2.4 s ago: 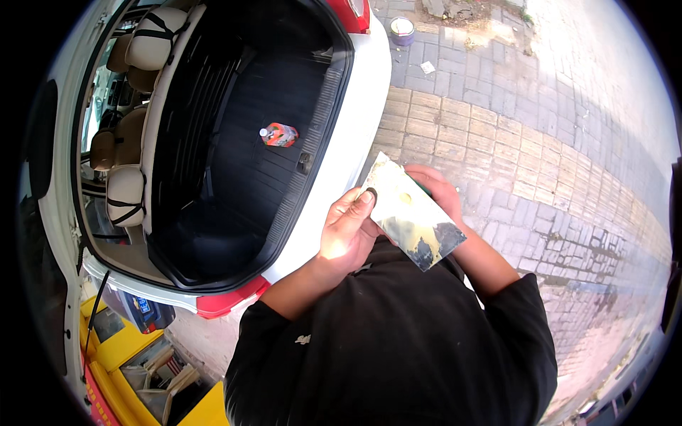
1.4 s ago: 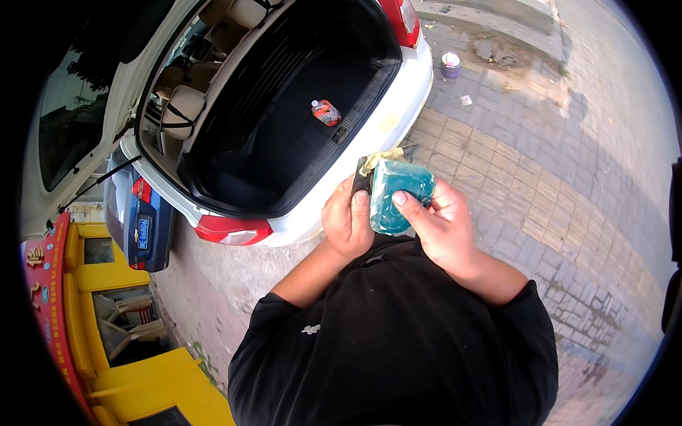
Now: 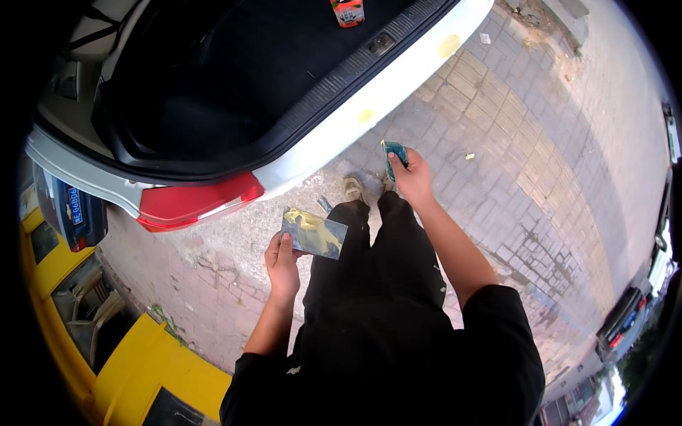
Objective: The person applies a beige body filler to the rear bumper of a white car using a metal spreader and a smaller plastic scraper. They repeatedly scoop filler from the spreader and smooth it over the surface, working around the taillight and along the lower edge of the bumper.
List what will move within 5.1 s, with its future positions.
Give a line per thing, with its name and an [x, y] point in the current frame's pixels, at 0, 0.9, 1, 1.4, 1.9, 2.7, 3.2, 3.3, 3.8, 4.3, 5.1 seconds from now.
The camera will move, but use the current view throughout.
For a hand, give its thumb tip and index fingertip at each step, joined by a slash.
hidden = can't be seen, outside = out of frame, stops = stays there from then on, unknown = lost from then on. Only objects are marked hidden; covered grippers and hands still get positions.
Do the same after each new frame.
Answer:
metal spreader with beige filler: [313, 232] [326, 228] [326, 229] [331, 226] [332, 224] [334, 226] [337, 219] [336, 206] [338, 156] [338, 155] [334, 160]
teal plastic scraper: [394, 158] [378, 112] [374, 113] [367, 120] [377, 109] [366, 125] [364, 136] [372, 139] [359, 148] [346, 160] [349, 161]
left hand: [284, 234]/[297, 228] [304, 223]/[313, 223] [304, 225]/[313, 224] [310, 221]/[320, 223] [311, 218]/[321, 221] [313, 221]/[323, 222] [315, 214]/[324, 215] [314, 203]/[324, 203] [316, 167]/[323, 156] [319, 170]/[323, 156] [326, 175]/[328, 162]
right hand: [392, 156]/[393, 152] [383, 123]/[381, 109] [380, 123]/[377, 109] [371, 130]/[369, 116] [381, 118]/[380, 106] [372, 131]/[370, 121] [366, 138]/[364, 129] [369, 140]/[369, 134] [360, 148]/[359, 138] [349, 165]/[347, 151] [343, 155]/[347, 153]

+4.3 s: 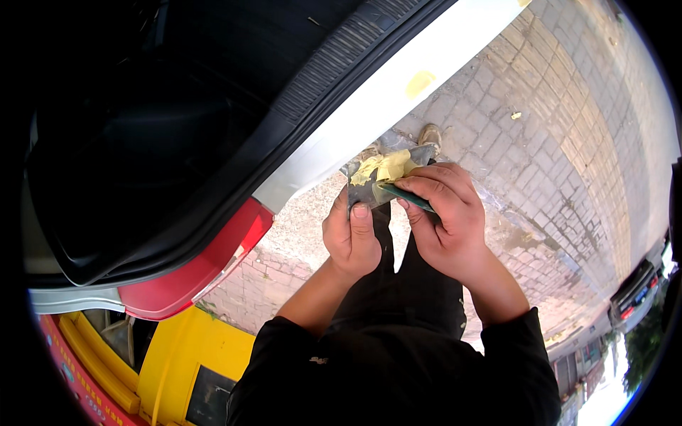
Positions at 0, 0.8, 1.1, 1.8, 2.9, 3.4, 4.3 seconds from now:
metal spreader with beige filler: [387, 175] [379, 183] [380, 184] [387, 200] [391, 214] [393, 211] [394, 207]
teal plastic scraper: [407, 197] [416, 205] [419, 202] [456, 101] [414, 86] [436, 87] [445, 86]
left hand: [358, 209]/[359, 176] [369, 214]/[369, 184] [376, 214]/[371, 187] [375, 211]/[373, 197] [378, 219]/[380, 207] [380, 217]/[382, 204] [379, 214]/[383, 202]
right hand: [411, 201]/[409, 181] [404, 197]/[409, 184] [406, 194]/[410, 179] [451, 101]/[455, 90] [420, 95]/[418, 82] [432, 88]/[434, 81] [440, 89]/[442, 79]

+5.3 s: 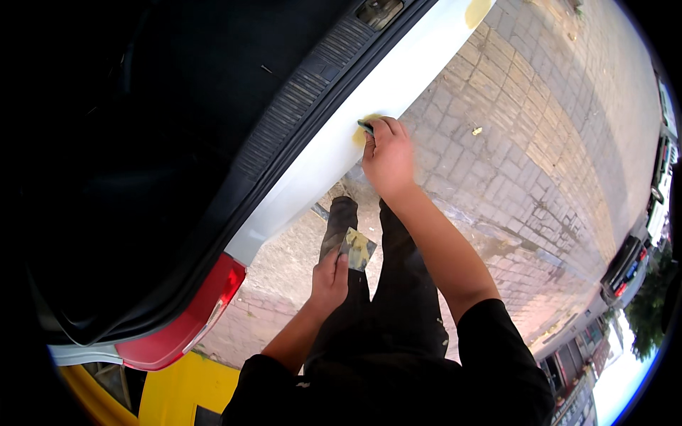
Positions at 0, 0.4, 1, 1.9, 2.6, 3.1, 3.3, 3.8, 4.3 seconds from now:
metal spreader with beige filler: [357, 249] [352, 248] [359, 250] [352, 252] [349, 252] [359, 276] [405, 319] outside outside
teal plastic scraper: [367, 127] [373, 139] [345, 148] [348, 163] [354, 139] [426, 214] [464, 240] outside outside
left hand: [343, 255]/[346, 244] [337, 255]/[341, 242] [344, 257]/[347, 243] [338, 258]/[341, 246] [332, 256]/[337, 245] [332, 279]/[341, 267] [359, 324]/[377, 306] outside outside
right hand: [370, 135]/[371, 123] [374, 141]/[374, 130] [355, 160]/[352, 148] [353, 163]/[352, 157] [359, 148]/[358, 138] [431, 201]/[426, 195] [472, 239]/[467, 227] outside outside

